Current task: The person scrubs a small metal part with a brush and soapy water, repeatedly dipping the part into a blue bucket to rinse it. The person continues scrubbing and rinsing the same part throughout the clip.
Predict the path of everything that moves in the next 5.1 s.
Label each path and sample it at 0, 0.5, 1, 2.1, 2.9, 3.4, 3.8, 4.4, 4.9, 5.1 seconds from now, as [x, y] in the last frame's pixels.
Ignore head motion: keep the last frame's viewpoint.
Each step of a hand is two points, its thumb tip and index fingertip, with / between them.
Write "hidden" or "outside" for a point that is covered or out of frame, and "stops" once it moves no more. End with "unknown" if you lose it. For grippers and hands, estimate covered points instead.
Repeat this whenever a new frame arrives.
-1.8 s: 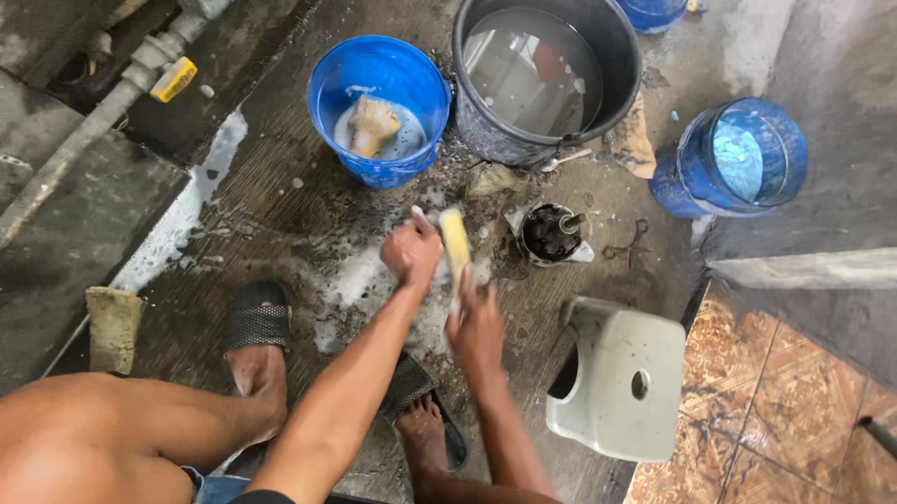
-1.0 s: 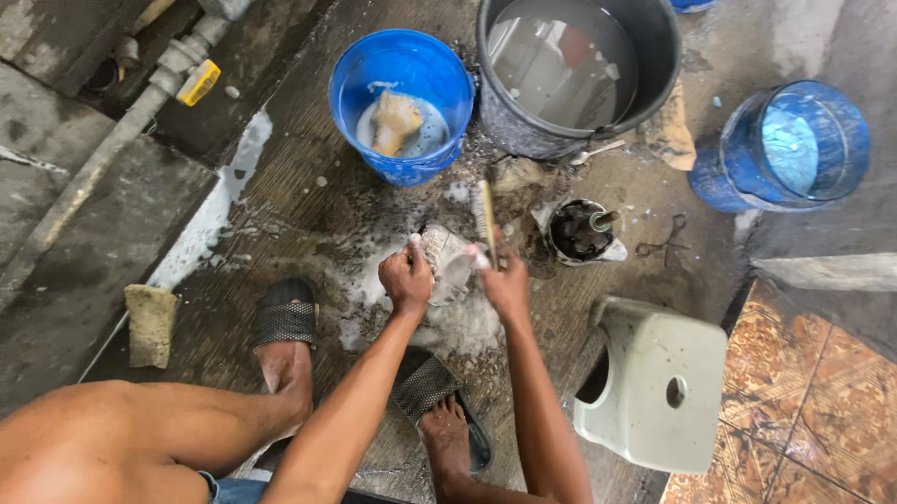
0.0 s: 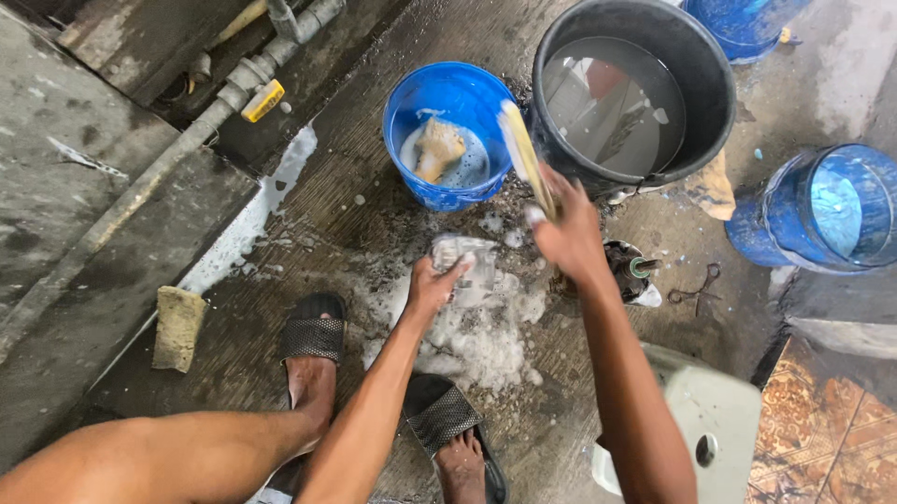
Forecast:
yellow scrub brush: [527, 157] [432, 160] [466, 207] [534, 303] [540, 289] [535, 300] [538, 291] [517, 343] [518, 330] [529, 325]
small finned metal part: [465, 269] [475, 295] [490, 301] [494, 295] [498, 297] [494, 294] [496, 295] [493, 295] [490, 290] [490, 298]
left hand: [473, 259]/[459, 263] [503, 320]/[487, 316] [510, 333]/[492, 322] [473, 285]/[478, 297] [479, 281]/[465, 304] [477, 280]/[461, 301] [479, 272]/[487, 285] [474, 292]/[473, 310] [478, 281]/[472, 287] [491, 292]/[492, 299]
right hand: [521, 199]/[536, 164] [436, 175]/[446, 175] [512, 239]/[491, 224] [526, 334]/[537, 314] [535, 320]/[546, 298] [524, 344]/[534, 313] [525, 343]/[540, 312] [509, 391]/[520, 363] [508, 370]/[522, 344] [518, 365]/[538, 340]

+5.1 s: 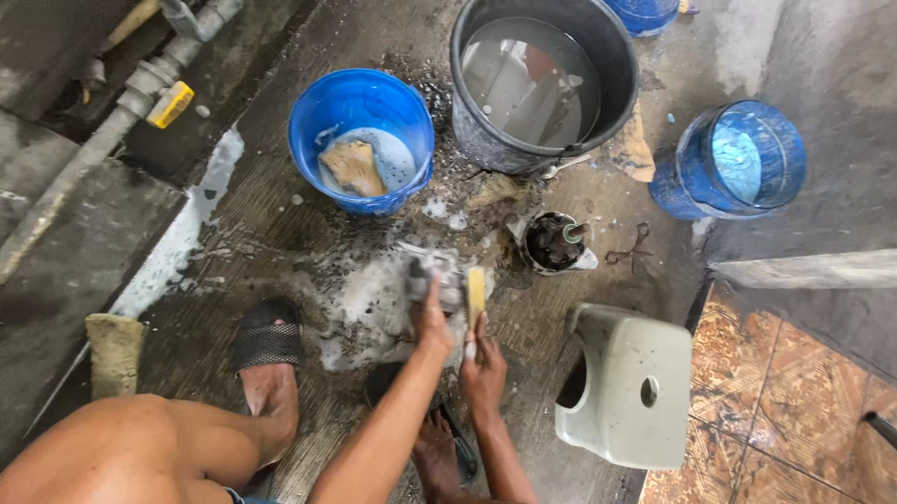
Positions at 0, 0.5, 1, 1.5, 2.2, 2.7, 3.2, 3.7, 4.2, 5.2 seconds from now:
yellow scrub brush: [475, 301] [494, 293] [494, 289] [494, 263] [486, 317] [489, 292] [490, 276] [484, 252] [481, 261] [492, 297]
left hand: [435, 274]/[438, 281] [471, 275]/[406, 256] [459, 260]/[430, 275] [458, 255]/[433, 271] [454, 256]/[433, 273] [459, 260]/[436, 276] [459, 257]/[433, 272] stops
right hand: [469, 340]/[485, 314] [486, 325]/[494, 310] [480, 319]/[486, 304] [491, 296]/[499, 274] [482, 344]/[485, 330] [488, 327]/[495, 304] [482, 313]/[490, 288] [482, 282]/[488, 263] [477, 295]/[480, 277] [492, 327]/[492, 321]

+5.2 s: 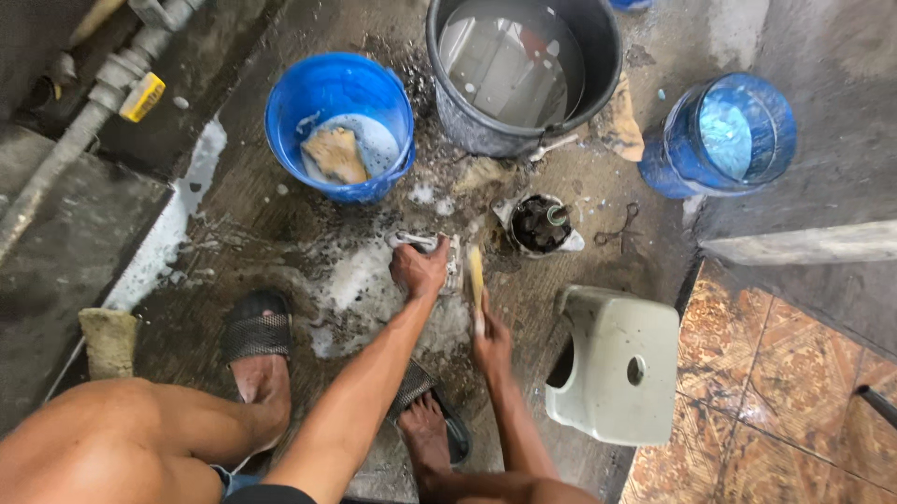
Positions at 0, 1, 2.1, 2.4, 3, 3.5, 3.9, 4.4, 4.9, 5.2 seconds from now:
yellow scrub brush: [476, 283] [367, 122] [496, 290] [495, 304] [491, 296] [490, 337] [488, 339] [494, 324] [500, 280] [492, 337]
small finned metal part: [433, 260] [421, 252] [461, 267] [467, 270] [466, 276] [473, 277] [472, 282] [477, 280] stops
left hand: [446, 238]/[419, 253] [445, 240]/[412, 248] [481, 264]/[458, 255] [478, 267]/[468, 250] [482, 282]/[464, 257] [484, 289]/[468, 278] [483, 290]/[471, 275] [494, 290]/[481, 263] [496, 297]/[479, 262] [495, 290]/[483, 270]
right hand: [477, 313]/[478, 306] [401, 161]/[385, 136] [491, 332]/[503, 305] [488, 341]/[504, 318] [477, 339]/[493, 320] [474, 366]/[490, 349] [473, 374]/[486, 358] [479, 360]/[494, 344] [485, 318]/[502, 295] [476, 371]/[493, 353]

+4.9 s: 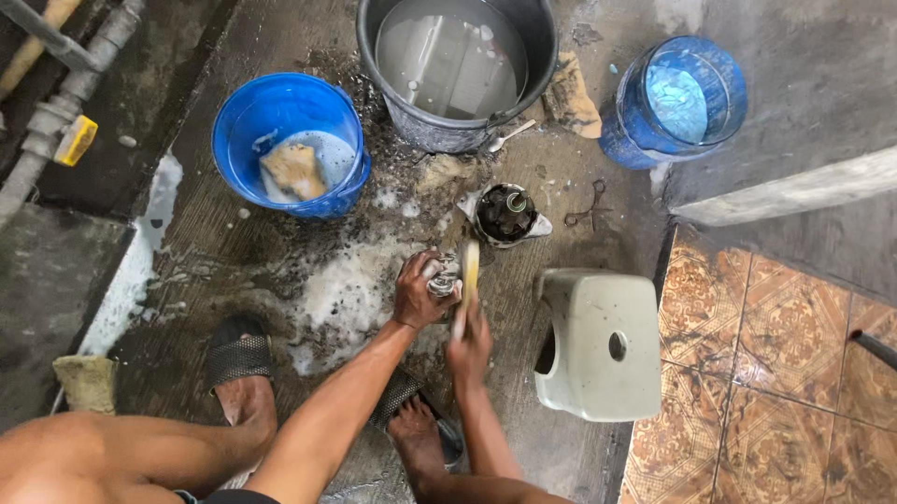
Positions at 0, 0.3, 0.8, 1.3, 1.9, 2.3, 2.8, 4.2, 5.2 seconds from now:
yellow scrub brush: [469, 276] [470, 334] [471, 293] [474, 260] [467, 311] [465, 287] [448, 264] [459, 263] [482, 283]
small finned metal part: [443, 279] [448, 278] [444, 277] [443, 280] [442, 274] [435, 262] [425, 262] [428, 266] [438, 273]
left hand: [461, 293]/[444, 261] [460, 287]/[448, 268] [461, 286]/[448, 263] [462, 287]/[446, 260] [452, 278]/[439, 265] [425, 221]/[440, 236] [413, 211]/[432, 236] [428, 218]/[443, 238] [436, 225]/[449, 241]
right hand: [460, 316]/[472, 290] [458, 369]/[473, 350] [460, 331]/[472, 309] [463, 298]/[482, 274] [463, 348]/[468, 325] [480, 313]/[477, 301] [472, 270]/[469, 277] [479, 270]/[486, 279] [495, 293]/[498, 299]

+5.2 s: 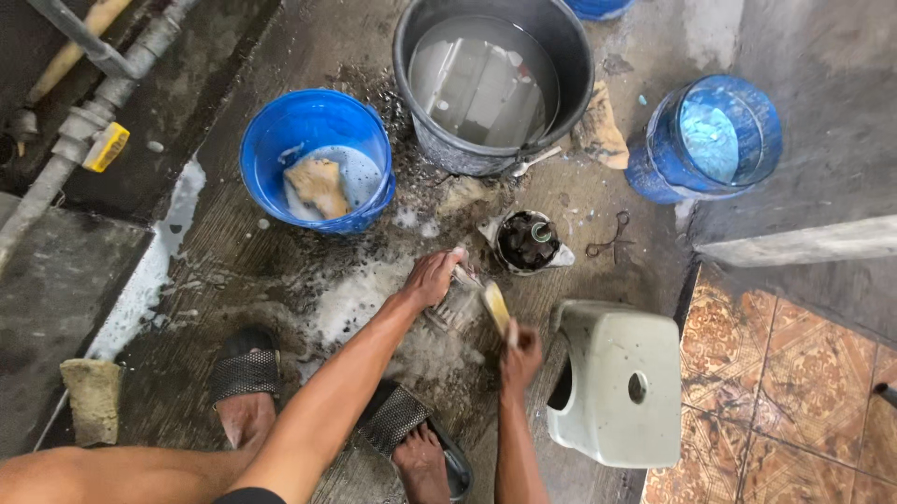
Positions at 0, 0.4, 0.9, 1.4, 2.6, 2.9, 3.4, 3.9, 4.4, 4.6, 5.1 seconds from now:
yellow scrub brush: [499, 311] [498, 309] [492, 293] [470, 277] [535, 297] [533, 303] [410, 187] [297, 185] [293, 194] [391, 241] [430, 291]
small finned metal part: [454, 297] [456, 294] [455, 294] [451, 285] [480, 300] [462, 306] [392, 289] [357, 290] [358, 280] [368, 285] [389, 295]
left hand: [456, 248]/[467, 264] [459, 264]/[460, 258] [462, 248]/[473, 258] [456, 260]/[476, 269] [477, 262]/[490, 281] [408, 282]/[400, 315] [374, 268]/[374, 298] [335, 276]/[346, 293] [337, 268]/[345, 289] [348, 282]/[355, 302] [399, 297]/[397, 301]
right hand: [512, 322]/[515, 329] [513, 322]/[513, 329] [511, 307]/[510, 316] [493, 282]/[499, 288] [495, 296]/[504, 303] [490, 303]/[502, 306] [429, 255]/[427, 212] [315, 181]/[331, 191] [332, 214]/[325, 198] [409, 261]/[411, 268] [449, 331]/[457, 307]

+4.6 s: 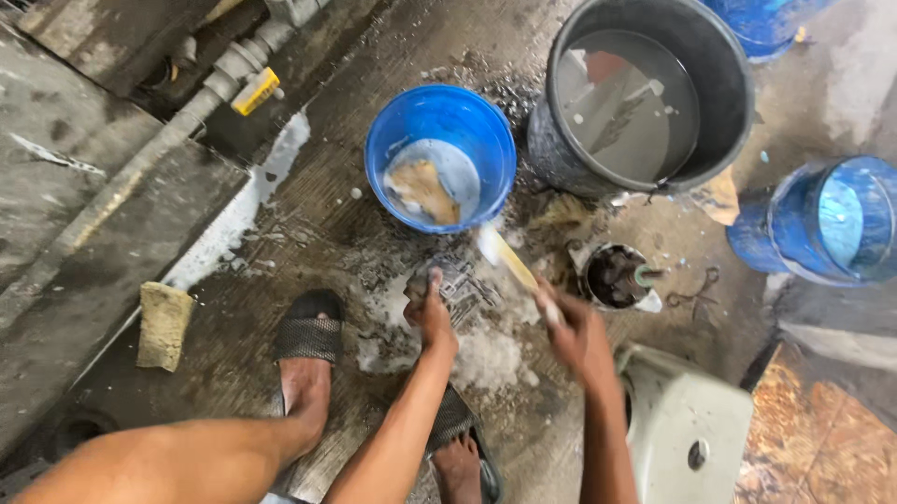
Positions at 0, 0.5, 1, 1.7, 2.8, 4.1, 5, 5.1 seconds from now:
yellow scrub brush: [516, 266] [516, 315] [524, 344] [504, 312] [528, 348] [517, 318] [500, 309] [514, 351]
small finned metal part: [448, 290] [456, 300] [451, 307] [444, 298] [454, 304] [489, 324] [474, 304] [481, 306]
left hand: [432, 284]/[429, 303] [466, 305]/[462, 308] [442, 316]/[459, 299] [466, 297]/[456, 309] [473, 311]/[458, 322] [499, 282]/[482, 302] [467, 274]/[448, 291] [467, 273]/[451, 290]
right hand: [536, 293]/[526, 297] [527, 360]/[539, 337] [532, 372]/[543, 355] [516, 351]/[529, 333] [525, 382]/[540, 363] [520, 359]/[536, 341] [502, 352]/[517, 335] [514, 380]/[528, 365]

